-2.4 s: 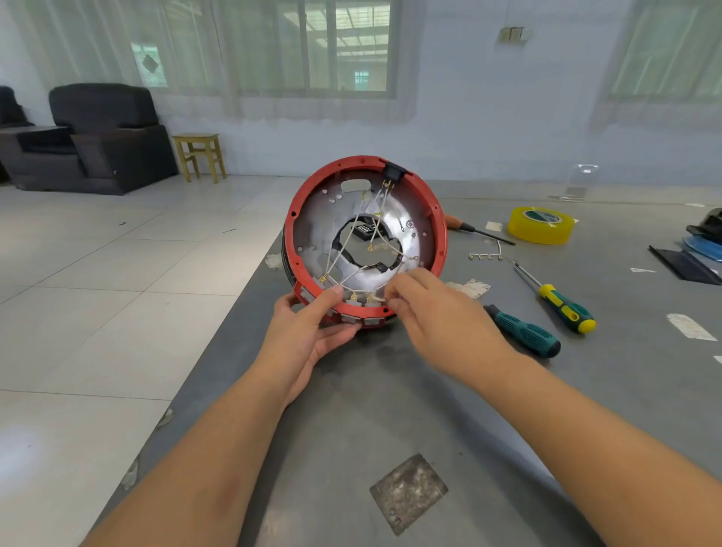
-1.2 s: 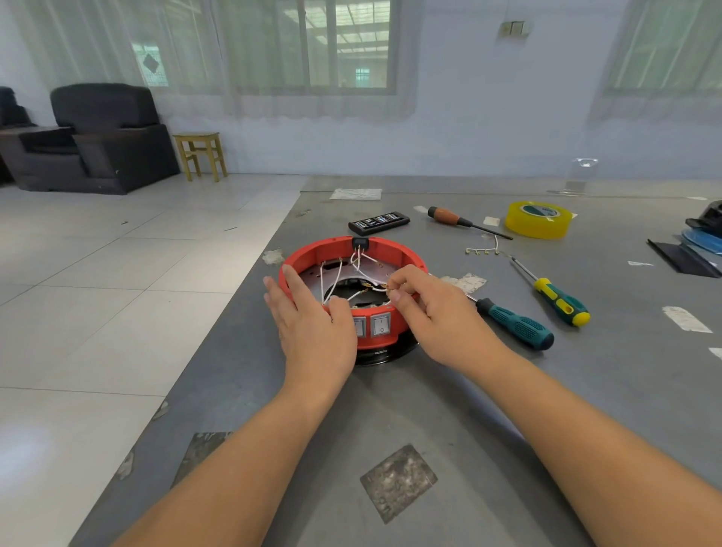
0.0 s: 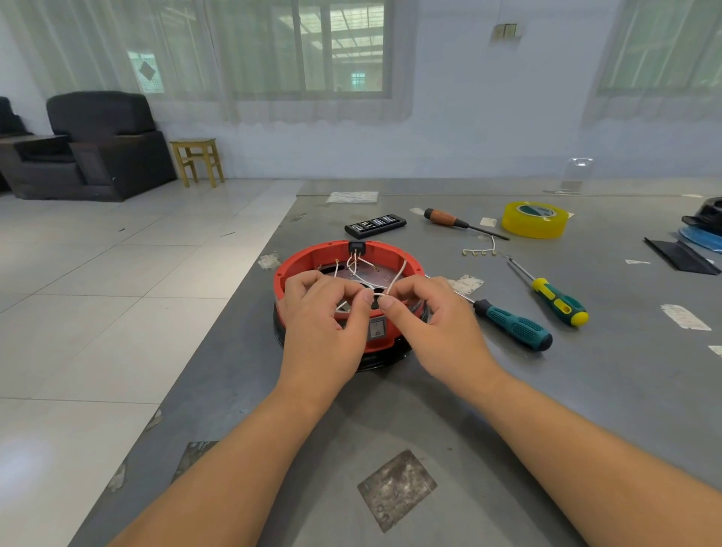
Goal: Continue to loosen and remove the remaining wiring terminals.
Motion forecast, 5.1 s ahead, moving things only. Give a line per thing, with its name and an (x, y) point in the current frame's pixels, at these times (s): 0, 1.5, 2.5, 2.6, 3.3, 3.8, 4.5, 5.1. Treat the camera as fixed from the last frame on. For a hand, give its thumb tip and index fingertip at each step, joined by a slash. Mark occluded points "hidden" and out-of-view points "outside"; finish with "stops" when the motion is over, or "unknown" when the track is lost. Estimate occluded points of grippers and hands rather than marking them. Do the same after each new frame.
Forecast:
round red appliance housing: (352, 300) (348, 296) (345, 297) (346, 296) (344, 297) (349, 297) (350, 296) (354, 240)
short white wire with brass terminal: (394, 281) (478, 230) (446, 245) (445, 241) hidden hidden (475, 238) (475, 238)
left hand: (366, 293)/(368, 302) (432, 276)/(416, 265) (429, 278)/(415, 273) (429, 277)/(415, 273) (428, 278)/(415, 276) (426, 255)/(419, 268) (294, 281)/(291, 299) (316, 293)/(284, 265)
right hand: (384, 297)/(384, 302) (481, 242)/(481, 252) (434, 264)/(437, 265) (429, 258)/(435, 262) (448, 242)/(465, 243) (442, 238)/(445, 232) (402, 280)/(398, 300) (416, 278)/(431, 237)

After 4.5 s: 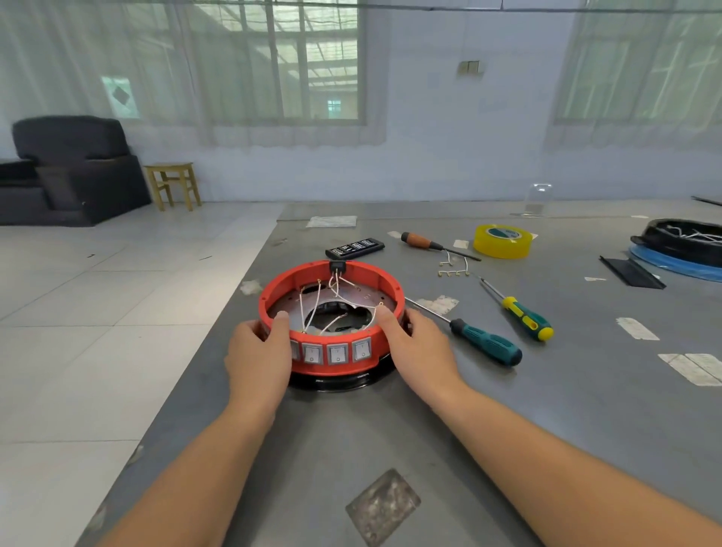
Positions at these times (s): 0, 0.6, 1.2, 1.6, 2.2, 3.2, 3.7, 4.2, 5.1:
round red appliance housing: (333, 320) (336, 267) (338, 261) (327, 263) (306, 262) (303, 257) (319, 259) (326, 261) (303, 257)
teal-handled long screwdriver: (474, 335) (474, 335) (474, 335) (468, 327) (466, 321) (428, 344) (433, 343) (435, 344) (426, 340)
left hand: (279, 307)/(276, 325) (300, 318)/(268, 292) (330, 340)/(295, 307) (326, 340)/(288, 316) (310, 333)/(299, 319) (301, 335)/(285, 309) (309, 341)/(291, 308) (311, 342)/(297, 311) (301, 332)/(291, 317)
right hand: (382, 303)/(379, 322) (395, 301)/(407, 263) (402, 297)/(406, 262) (422, 310)/(426, 297) (463, 321)/(464, 324) (432, 352)/(423, 340) (439, 350)/(428, 339) (438, 350)/(426, 336) (434, 353)/(422, 327)

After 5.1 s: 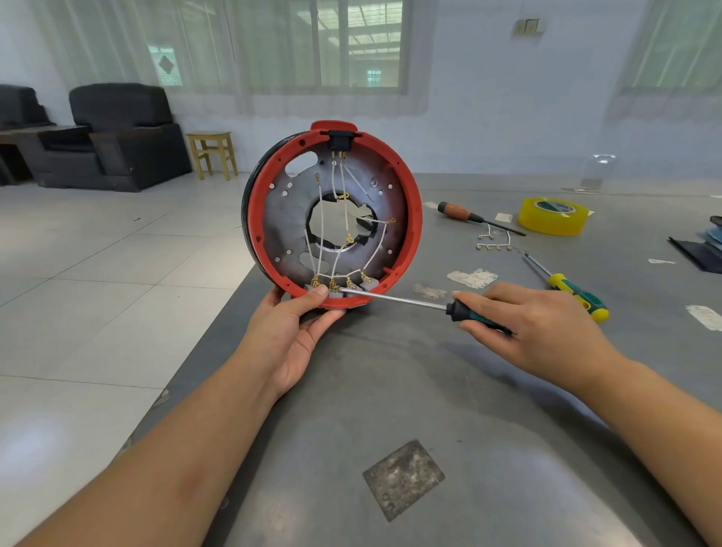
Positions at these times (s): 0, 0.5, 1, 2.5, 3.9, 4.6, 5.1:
round red appliance housing: (333, 215) (349, 218) (353, 219) (332, 218) (365, 221) (368, 224) (378, 247)
teal-handled long screwdriver: (460, 311) (465, 322) (465, 324) (517, 289) (530, 314) stops
short white wire with brass terminal: (337, 259) (337, 259) (337, 259) (337, 259) (345, 280) (357, 280) (381, 282)
left hand: (327, 294)/(317, 278) (334, 299)/(318, 270) (335, 300)/(327, 277) (328, 292)/(320, 283) (347, 297)/(325, 277) (347, 292)/(327, 278) (350, 281)/(339, 290)
right hand: (469, 325)/(458, 296) (470, 330)/(457, 314) (469, 330)/(459, 318) (517, 290)/(520, 287) (369, 275)/(366, 277) (383, 270)/(378, 273) (406, 276)/(402, 280)

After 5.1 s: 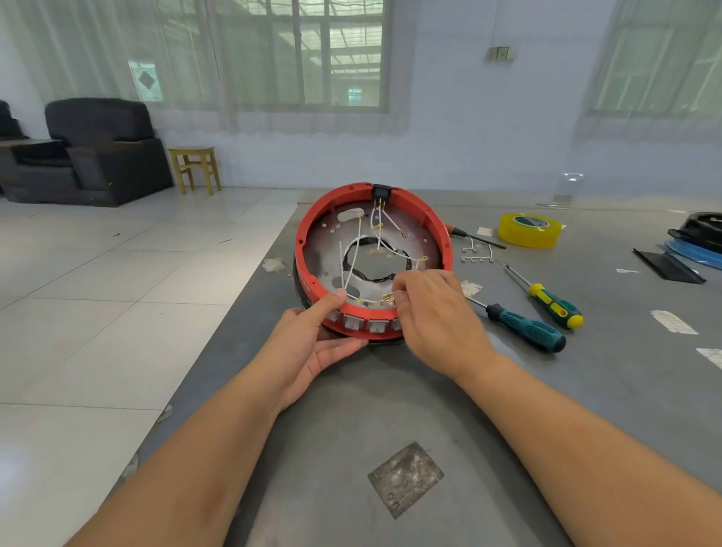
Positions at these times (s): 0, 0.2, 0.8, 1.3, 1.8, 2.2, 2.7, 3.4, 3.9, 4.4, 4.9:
round red appliance housing: (373, 262) (376, 273) (371, 304) (370, 305) (370, 305) (370, 305) (370, 305) (370, 305) (370, 305) (370, 305) (369, 298)
short white wire with brass terminal: (384, 294) (386, 287) (385, 293) (373, 297) (370, 296) (366, 293) (371, 295) (342, 275) (337, 281) (343, 281) (460, 242)
left hand: (348, 294)/(336, 303) (350, 289)/(309, 276) (343, 298)/(305, 331) (366, 307)/(367, 302) (349, 306)/(354, 309) (363, 303)/(358, 291) (352, 306)/(355, 300) (347, 285)/(350, 286) (347, 279)/(356, 290) (349, 282)/(354, 287) (425, 293)/(406, 297)
right hand: (401, 288)/(397, 292) (406, 284)/(400, 290) (396, 291)/(391, 294) (384, 291)/(375, 288) (386, 286)/(382, 290) (383, 282)/(381, 284) (386, 284)/(378, 284) (363, 304)/(369, 293) (370, 291)/(369, 293) (370, 295)/(374, 296) (472, 260)/(470, 266)

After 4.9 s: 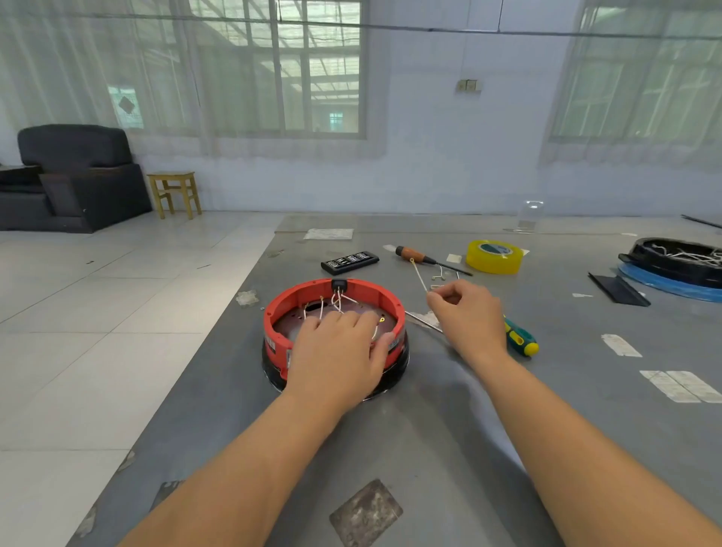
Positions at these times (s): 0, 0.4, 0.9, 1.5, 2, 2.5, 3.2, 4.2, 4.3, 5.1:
round red appliance housing: (335, 335) (334, 335) (333, 332) (333, 333) (333, 333) (336, 334) (331, 316) (334, 284) (332, 284) (311, 278)
teal-handled long screwdriver: (426, 324) (426, 324) (426, 324) (426, 324) (426, 324) (426, 324) (426, 324) (426, 324) (426, 324) (452, 344)
short white wire with brass terminal: (421, 277) (426, 293) (419, 279) stops
left hand: (386, 330)/(370, 332) (391, 335)/(366, 351) (391, 332)/(369, 348) (391, 330)/(368, 347) (391, 330)/(369, 346) (348, 310)/(347, 301) (284, 318)/(268, 305) (306, 351)/(285, 321) (308, 350)/(284, 322) (299, 341)/(274, 323)
right hand: (433, 295)/(431, 300) (445, 295)/(441, 296) (430, 283)/(432, 276) (427, 289)/(421, 292) (420, 287)/(416, 282) (393, 317)/(396, 300) (388, 316)/(391, 294) (395, 323)/(403, 278) (394, 321)/(403, 278) (454, 341)/(459, 340)

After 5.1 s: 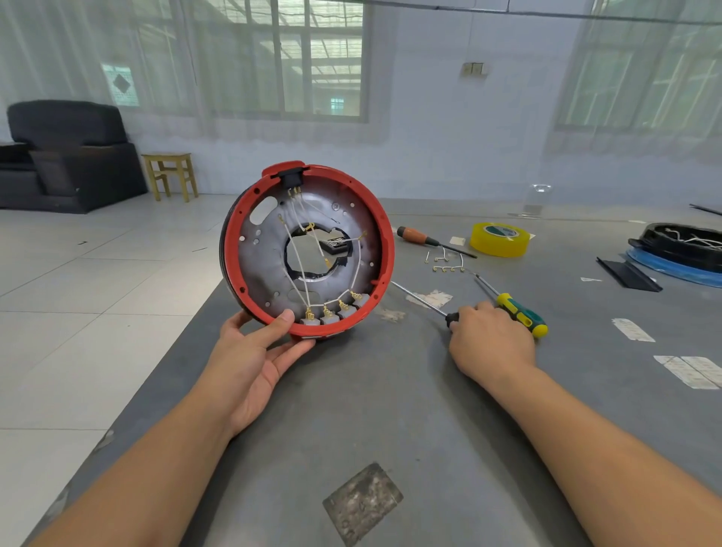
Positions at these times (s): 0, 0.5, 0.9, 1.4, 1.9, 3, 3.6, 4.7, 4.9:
round red appliance housing: (308, 250) (294, 247) (301, 247) (309, 248) (301, 245) (298, 245) (281, 243) (268, 242) (264, 243)
teal-handled long screwdriver: (458, 323) (419, 303) (416, 322) (411, 330) (407, 327) (409, 325) (398, 332) (384, 347) (382, 347)
left hand: (293, 315)/(267, 298) (282, 312)/(261, 300) (276, 313)/(257, 286) (278, 315)/(258, 279) (274, 314)/(251, 284) (273, 314)/(247, 286) (263, 309)/(236, 289) (257, 305)/(231, 295) (255, 304)/(228, 296)
right hand: (458, 322)/(464, 321) (423, 308)/(413, 297) (412, 326)/(411, 316) (409, 330)/(400, 323) (405, 332)/(397, 318) (407, 330)/(402, 320) (395, 338)/(391, 317) (374, 353)/(380, 337) (371, 353)/(377, 339)

